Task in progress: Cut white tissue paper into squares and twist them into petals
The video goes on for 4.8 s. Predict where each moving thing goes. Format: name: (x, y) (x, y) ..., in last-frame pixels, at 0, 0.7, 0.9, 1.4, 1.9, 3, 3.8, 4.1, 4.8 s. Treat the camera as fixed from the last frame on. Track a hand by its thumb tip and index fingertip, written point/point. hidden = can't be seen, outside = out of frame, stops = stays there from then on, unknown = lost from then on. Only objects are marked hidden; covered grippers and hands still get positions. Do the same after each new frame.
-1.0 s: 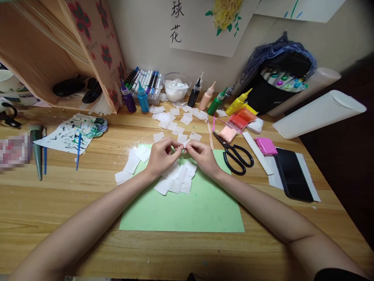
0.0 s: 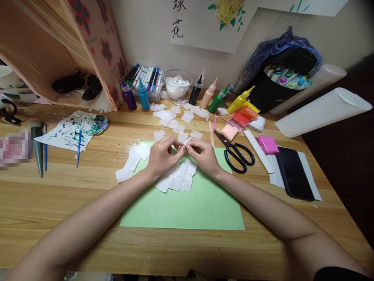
white tissue paper square: (186, 144) (186, 143) (186, 143) (186, 143) (185, 143) (186, 144) (183, 141) (184, 139) (196, 136)
left hand: (184, 147)/(183, 148) (183, 148)/(182, 149) (182, 147)/(181, 149) (183, 148)/(182, 150) (182, 148)/(181, 150) (183, 149)/(182, 152) (174, 143)/(173, 144) (177, 143)/(177, 144) (171, 139)/(170, 140)
right hand: (185, 146)/(182, 151) (186, 148)/(182, 153) (185, 148)/(182, 153) (185, 149)/(182, 153) (186, 148)/(182, 153) (185, 148)/(182, 153) (191, 145)/(192, 151) (188, 143)/(191, 148) (200, 135)/(201, 143)

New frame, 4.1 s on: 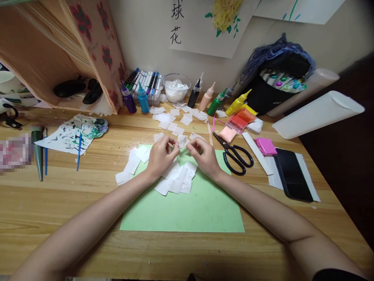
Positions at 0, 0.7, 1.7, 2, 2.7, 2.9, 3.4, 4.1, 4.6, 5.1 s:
white tissue paper square: (183, 142) (195, 139) stops
white tissue paper square: hidden (182, 174) (180, 158) (183, 146) (184, 144) (184, 147) stops
left hand: (176, 146)/(176, 147) (170, 142)/(170, 143) (168, 138)/(174, 142) (183, 147)/(179, 147) (183, 148)/(184, 147) (183, 148)/(183, 150) stops
right hand: (187, 146)/(190, 151) (199, 138)/(200, 145) (184, 153)/(186, 154) (189, 146)/(191, 146) (185, 146)/(183, 153) (184, 149)/(182, 155) (184, 151)/(182, 154) stops

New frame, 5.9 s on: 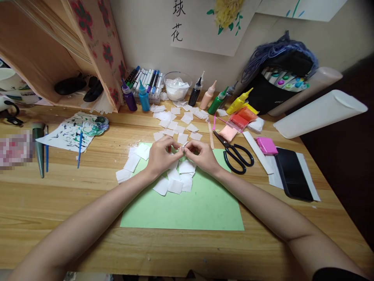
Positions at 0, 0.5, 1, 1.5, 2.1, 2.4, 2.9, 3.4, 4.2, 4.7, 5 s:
white tissue paper square: (184, 145) (184, 143) (188, 140) (183, 145) (191, 138) (183, 140) (182, 143) (182, 145) (184, 146) (183, 142) (186, 138)
left hand: (182, 149)/(180, 151) (175, 145)/(174, 147) (177, 145)/(176, 151) (181, 145)/(178, 151) (165, 131)/(168, 136) (179, 141)/(177, 140) (181, 147)/(179, 149) (183, 148)/(180, 149) (181, 147)/(181, 148) (177, 142)/(174, 145) (165, 133)/(164, 137)
right hand: (184, 150)/(184, 153) (189, 147)/(192, 150) (194, 143)/(195, 146) (185, 149)/(185, 151) (195, 136)/(196, 143) (188, 141)/(187, 146) (185, 145)/(184, 153) (186, 147)/(182, 151) (185, 146)/(184, 150) (185, 147)/(186, 150) (190, 141)/(191, 146)

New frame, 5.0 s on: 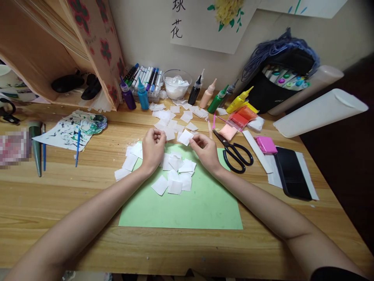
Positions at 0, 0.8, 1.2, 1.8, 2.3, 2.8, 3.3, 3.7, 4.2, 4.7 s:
white tissue paper square: (185, 137) (182, 144) (182, 145) (183, 145) (182, 146) (182, 143) (174, 135) (180, 143) stops
left hand: (164, 132)/(163, 136) (180, 146)/(178, 149) (180, 146)/(178, 149) (182, 146)/(181, 148) (181, 147)/(180, 150) (173, 143)/(173, 146) (169, 137)/(169, 140) (179, 142)/(179, 145) stops
right hand: (190, 140)/(190, 144) (183, 147)/(182, 148) (183, 148)/(182, 148) (184, 146)/(183, 149) (183, 147)/(185, 150) (189, 144)/(191, 146) (195, 136)/(197, 134) (185, 144)/(183, 146) stops

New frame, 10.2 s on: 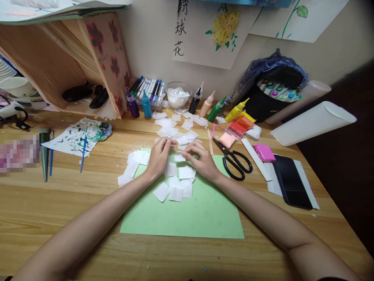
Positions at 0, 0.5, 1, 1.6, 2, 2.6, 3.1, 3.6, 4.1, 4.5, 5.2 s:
white tissue paper square: (180, 158) (184, 151) (184, 152) (183, 151) (182, 151) (185, 150) (185, 152) stops
left hand: (171, 140)/(175, 146) (182, 149)/(178, 152) (184, 153)/(182, 153) (181, 152)/(179, 155) (181, 152)/(180, 155) (184, 153)/(186, 151) (183, 154)/(183, 154) (175, 151)/(175, 152) (168, 141)/(167, 137) (183, 153)/(182, 155) (181, 154)/(179, 158)

